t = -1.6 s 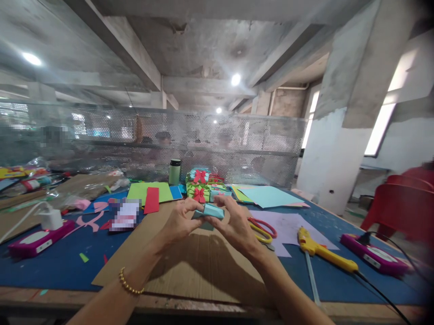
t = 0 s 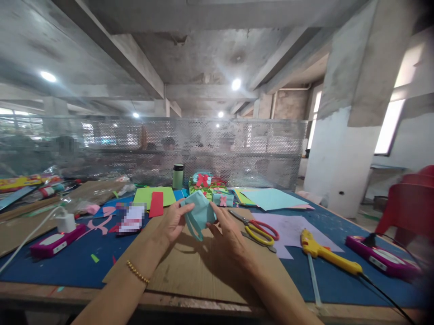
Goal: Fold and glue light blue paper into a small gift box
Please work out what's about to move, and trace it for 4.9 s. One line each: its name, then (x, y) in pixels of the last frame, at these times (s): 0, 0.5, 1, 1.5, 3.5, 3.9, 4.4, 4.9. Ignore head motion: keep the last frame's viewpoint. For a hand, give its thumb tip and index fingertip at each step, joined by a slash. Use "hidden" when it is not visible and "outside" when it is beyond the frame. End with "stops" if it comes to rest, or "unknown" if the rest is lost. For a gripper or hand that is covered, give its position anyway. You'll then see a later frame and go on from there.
light blue folded paper box: (201, 211) (199, 212) (196, 208) (195, 209) (206, 233) (208, 221) (210, 208) (206, 206)
left hand: (197, 204)/(195, 200) (197, 204)/(195, 199) (191, 199)/(191, 195) (192, 201)/(192, 196) (200, 225)/(201, 222) (201, 215)/(206, 198) (210, 219)/(213, 216) (201, 211)/(206, 211)
right hand: (210, 224)/(208, 202) (207, 226)/(206, 202) (208, 225)/(209, 201) (207, 224)/(204, 205) (207, 231)/(205, 235) (216, 217)/(217, 225) (218, 214)/(215, 218) (230, 210)/(221, 205)

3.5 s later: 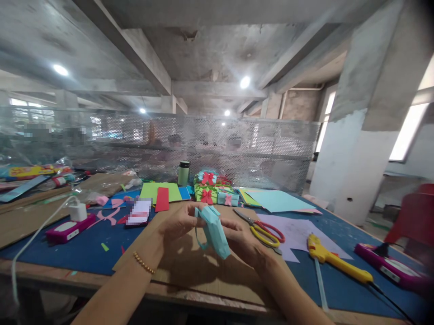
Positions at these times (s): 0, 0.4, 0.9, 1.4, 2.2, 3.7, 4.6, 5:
light blue folded paper box: (214, 231) (216, 219) (217, 207) (214, 204) (220, 213) (214, 212) stops
left hand: (209, 222)/(209, 219) (210, 212)/(214, 197) (217, 218)/(219, 215) (208, 208)/(214, 209) (215, 215)/(221, 214) (217, 218)/(214, 220) (215, 219)/(215, 219) (214, 216)/(209, 199)
right hand: (215, 229)/(211, 232) (224, 216)/(223, 223) (225, 213)/(222, 217) (238, 210)/(229, 204) (231, 212)/(226, 206) (217, 222)/(216, 218) stops

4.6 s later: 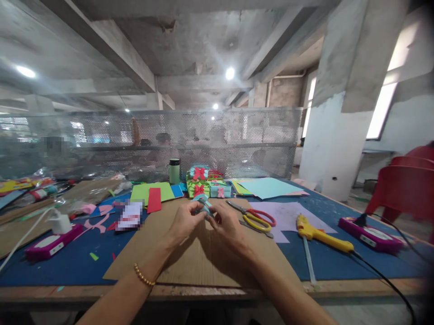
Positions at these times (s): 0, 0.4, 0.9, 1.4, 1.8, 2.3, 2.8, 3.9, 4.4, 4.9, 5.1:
yellow hot glue gun: (319, 235) (319, 235) (319, 235) (319, 235) (313, 233) (313, 232) hidden (232, 222) (235, 224) stops
left hand: (207, 213)/(207, 212) (205, 210)/(200, 194) (209, 211)/(206, 205) (205, 208)/(202, 203) (205, 208)/(204, 200) (202, 205)/(202, 202) (203, 206)/(203, 201) (206, 212)/(209, 205) stops
right hand: (208, 216)/(207, 215) (210, 215)/(207, 215) (211, 215)/(206, 213) (256, 211)/(249, 205) (322, 244)/(309, 234) (314, 234)/(313, 234) unknown

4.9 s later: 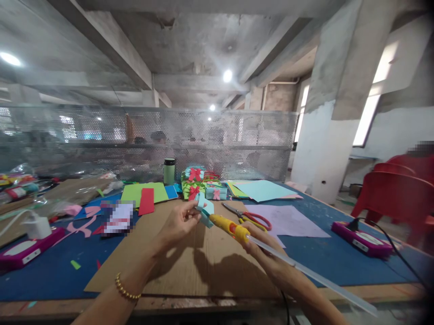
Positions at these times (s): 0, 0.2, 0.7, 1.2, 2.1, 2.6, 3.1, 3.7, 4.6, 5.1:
yellow hot glue gun: (235, 229) (234, 230) (243, 232) (292, 236) (299, 242) stops
right hand: (242, 239)/(235, 240) (241, 239)/(234, 239) (251, 243)/(241, 238) (296, 239)/(293, 237) (215, 220)/(205, 216) (213, 221)/(203, 212) (210, 221)/(200, 208) stops

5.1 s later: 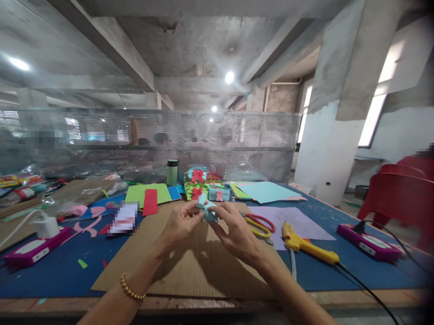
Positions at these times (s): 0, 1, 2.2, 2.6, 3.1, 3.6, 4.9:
left hand: (206, 213)/(209, 203) (205, 211)/(206, 198) (202, 205)/(201, 196) (202, 206)/(202, 197) (203, 207)/(203, 198) (203, 208)/(203, 199) (193, 200)/(191, 191)
right hand: (212, 222)/(205, 211) (218, 222)/(207, 208) (214, 214)/(220, 227) (211, 214)/(218, 228) (216, 211)/(220, 224) (219, 212)/(222, 224) (228, 215)/(220, 205)

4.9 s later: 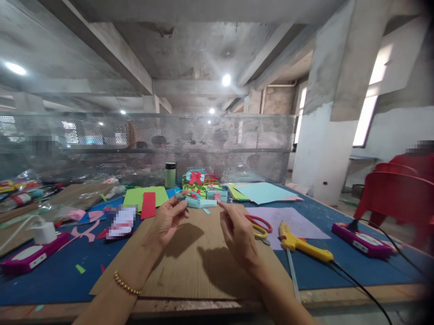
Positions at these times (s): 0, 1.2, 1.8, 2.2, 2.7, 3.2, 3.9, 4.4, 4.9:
light blue folded paper box: (201, 203) (196, 205) (209, 214) (214, 214) (218, 204) (213, 204) (217, 218) (215, 220) (222, 228)
left hand: (190, 202)/(188, 194) (193, 204)/(191, 196) (210, 215)/(209, 202) (211, 202)/(212, 191) (205, 203)/(209, 197) (210, 202)/(209, 200) (216, 220)/(217, 213) (217, 227)/(216, 215) (216, 233)/(222, 219)
right hand: (224, 216)/(216, 206) (218, 225)/(215, 204) (209, 221)/(207, 210) (219, 217)/(217, 206) (229, 205)/(224, 201) (226, 203)/(220, 202) (225, 205)/(222, 206) (218, 209)/(216, 208) unknown

